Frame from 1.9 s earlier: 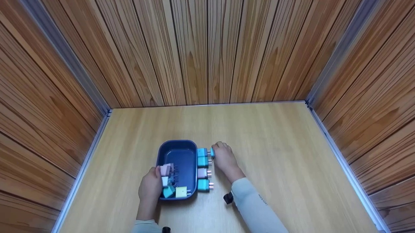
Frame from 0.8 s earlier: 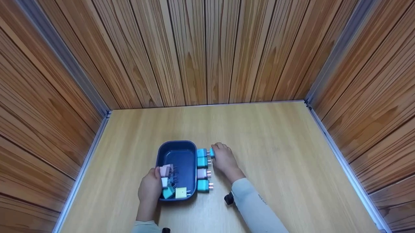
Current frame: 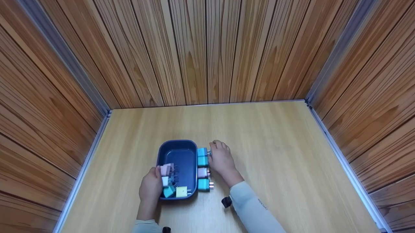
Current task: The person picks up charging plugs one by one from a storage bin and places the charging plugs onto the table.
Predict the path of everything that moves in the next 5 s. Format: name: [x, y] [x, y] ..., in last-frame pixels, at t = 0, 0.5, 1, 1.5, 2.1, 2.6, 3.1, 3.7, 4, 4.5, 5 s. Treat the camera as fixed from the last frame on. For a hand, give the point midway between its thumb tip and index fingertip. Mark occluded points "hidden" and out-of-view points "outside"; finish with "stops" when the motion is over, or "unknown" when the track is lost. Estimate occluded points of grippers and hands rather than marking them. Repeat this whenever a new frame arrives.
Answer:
right hand: [213, 150] [204, 152] [193, 157] [185, 168] [182, 177] [180, 185] [181, 188] stops

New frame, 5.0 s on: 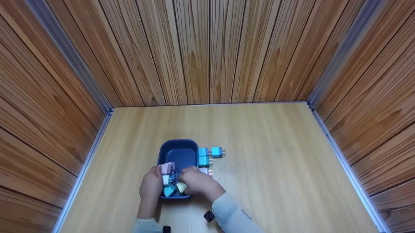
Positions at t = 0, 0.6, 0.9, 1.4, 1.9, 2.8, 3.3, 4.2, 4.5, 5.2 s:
pale yellow charging plug: [182, 187] [185, 182] [187, 180] [189, 179] [193, 176] [212, 164] [214, 161] stops
right hand: [184, 188] [186, 182] [188, 181] [190, 179] [195, 175] [212, 163] [216, 161] [219, 160] stops

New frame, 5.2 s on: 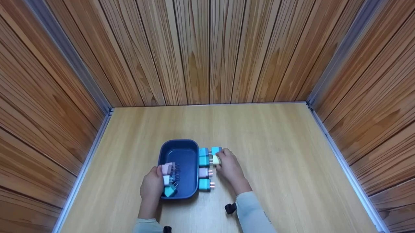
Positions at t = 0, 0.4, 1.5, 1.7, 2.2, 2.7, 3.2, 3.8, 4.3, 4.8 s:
right hand: [220, 159] [220, 160] [220, 160] [220, 160] [221, 159] [220, 158] [217, 154] [202, 151] [183, 158] [174, 166]

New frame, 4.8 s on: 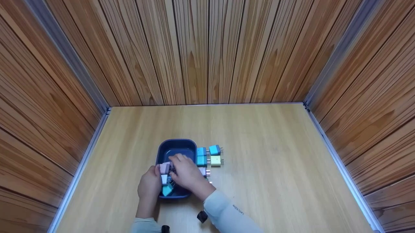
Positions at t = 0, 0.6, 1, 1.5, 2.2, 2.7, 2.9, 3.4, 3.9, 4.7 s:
pink charging plug: [165, 168] [164, 169] [163, 169] [163, 169] [163, 168] [167, 167] [171, 166] [176, 167] [181, 166] [192, 164]
right hand: [172, 165] [170, 169] [169, 169] [168, 169] [168, 168] [173, 165] [175, 165] [181, 165] [187, 165] [199, 163]

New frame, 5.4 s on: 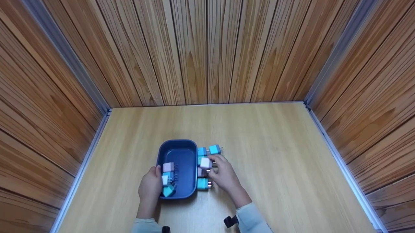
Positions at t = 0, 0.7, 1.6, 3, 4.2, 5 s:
pink charging plug: [206, 163] [214, 166] [216, 172] stops
right hand: [213, 163] [220, 166] [222, 171] [223, 169] [221, 161] [197, 162]

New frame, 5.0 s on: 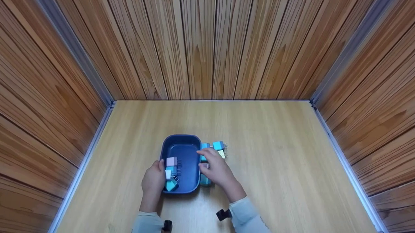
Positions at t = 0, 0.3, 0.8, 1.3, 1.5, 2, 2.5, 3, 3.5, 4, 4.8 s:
right hand: [200, 158] [192, 161] [181, 165] [175, 167] [174, 168] [172, 170] [170, 171] [169, 173] [169, 175] [169, 174] [176, 171]

